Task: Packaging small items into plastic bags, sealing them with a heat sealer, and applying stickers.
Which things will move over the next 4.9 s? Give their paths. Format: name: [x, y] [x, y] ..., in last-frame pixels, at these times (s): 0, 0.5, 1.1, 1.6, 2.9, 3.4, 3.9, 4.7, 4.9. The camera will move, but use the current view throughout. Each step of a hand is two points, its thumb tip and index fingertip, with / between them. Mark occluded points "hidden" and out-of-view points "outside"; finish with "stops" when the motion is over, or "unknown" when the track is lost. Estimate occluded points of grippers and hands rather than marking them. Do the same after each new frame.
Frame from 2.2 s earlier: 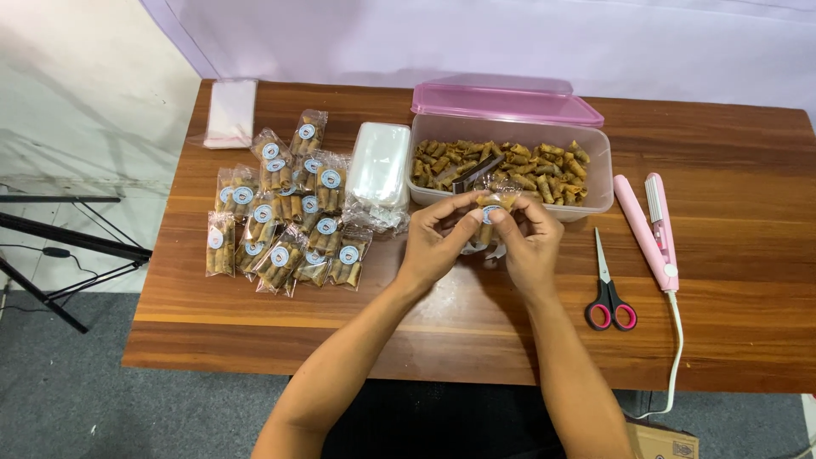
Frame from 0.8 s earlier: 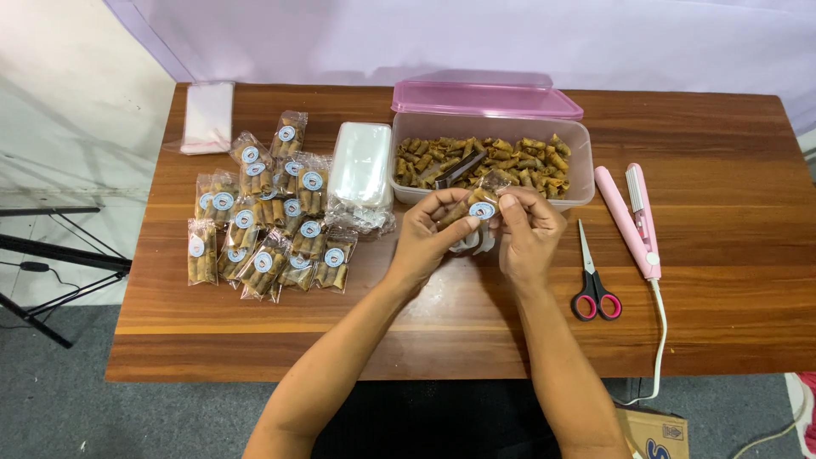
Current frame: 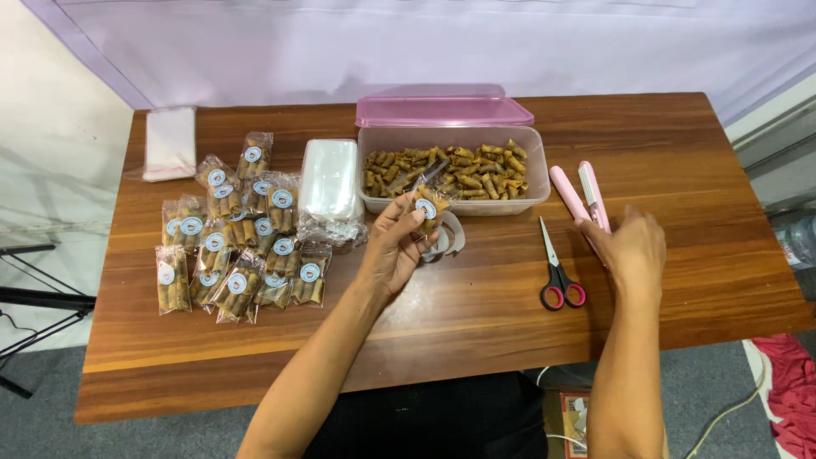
clear snack bag with round sticker: [425, 212] [427, 213] [428, 212] [435, 220] [422, 208] [423, 206] [413, 192] [408, 189] [407, 189]
pink heat sealer: [589, 215] [590, 209] [493, 235] [485, 235] [471, 228] [473, 229] [462, 216] [458, 212] [455, 212]
left hand: [423, 215]/[419, 197] [426, 219]/[424, 201] [429, 219]/[425, 197] [437, 226]/[432, 204] [419, 210]/[417, 194] [419, 211]/[417, 195] [399, 198]/[402, 179] [397, 193]/[393, 173] [399, 192]/[393, 172]
right hand: [577, 221]/[621, 226] [578, 227]/[598, 224] [501, 275]/[507, 246] [492, 271]/[492, 247] [477, 260]/[480, 239] [480, 260]/[482, 240] [465, 246]/[463, 228] [460, 242]/[459, 222] [450, 245]/[450, 224]

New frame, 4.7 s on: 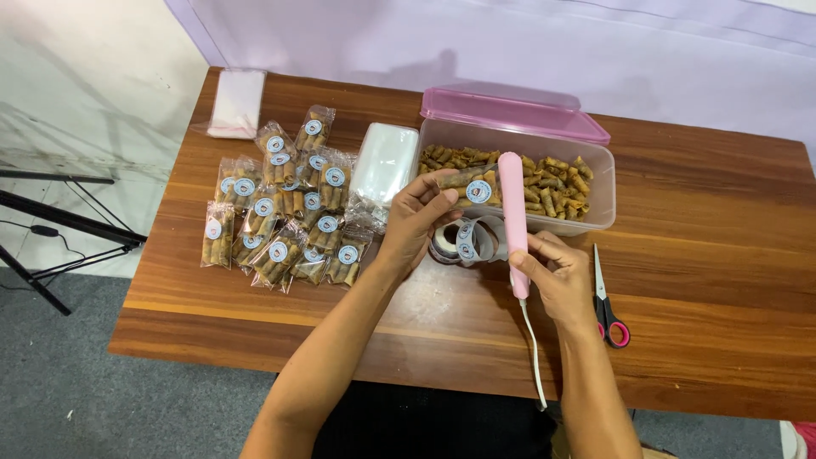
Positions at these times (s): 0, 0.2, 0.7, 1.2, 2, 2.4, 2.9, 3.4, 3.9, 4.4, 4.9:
clear snack bag with round sticker: [468, 189] [467, 188] [466, 191] [465, 190] [463, 189] [462, 188] [463, 189] [465, 191] [466, 190] [468, 199] [477, 208]
pink heat sealer: [515, 222] [514, 222] [512, 223] [511, 224] [510, 224] [513, 222] [509, 221] [511, 220] [513, 219] [517, 225] [647, 249]
left hand: [456, 190]/[455, 169] [459, 190]/[456, 168] [457, 188]/[455, 173] [462, 193]/[457, 175] [463, 195]/[459, 173] [460, 191]/[455, 173] [462, 193]/[458, 174] [464, 196]/[460, 175] [460, 195]/[457, 171] [471, 201]/[463, 174] [476, 218]/[472, 194]
right hand: [510, 253]/[513, 233] [502, 255]/[504, 233] [506, 254]/[506, 235] [504, 253]/[504, 235] [508, 255]/[509, 235] [506, 252]/[504, 235] [509, 254]/[512, 233] [509, 249]/[513, 230] [512, 247]/[513, 229] [515, 256]/[515, 239] [635, 274]/[654, 273]

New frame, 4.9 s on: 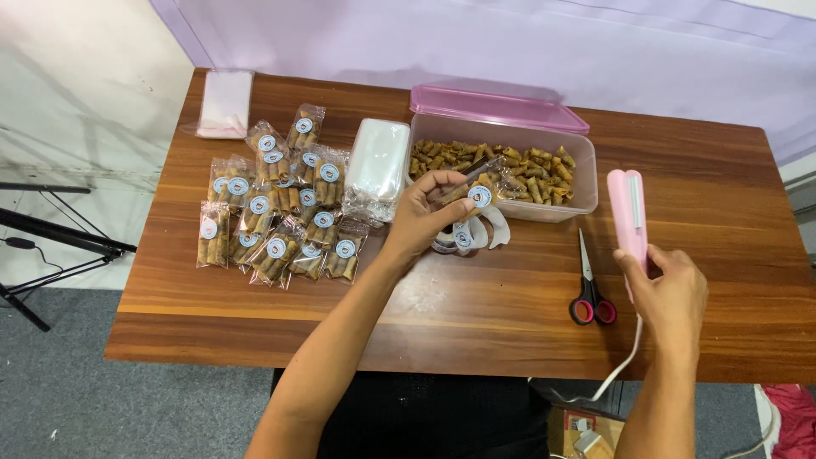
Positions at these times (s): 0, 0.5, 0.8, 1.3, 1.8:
clear snack bag with round sticker: [472, 195] [475, 204] [475, 204] [414, 225] [318, 255]
pink heat sealer: [630, 229] [625, 239] [618, 251] stops
left hand: [472, 205]/[466, 183] [477, 213]/[475, 197] [475, 210]/[475, 197] [406, 244]/[403, 210] [324, 276]/[308, 253]
right hand: [620, 254]/[636, 252] [608, 251]/[630, 258] [598, 239]/[627, 218] [421, 247]/[429, 228] [325, 288]/[325, 268]

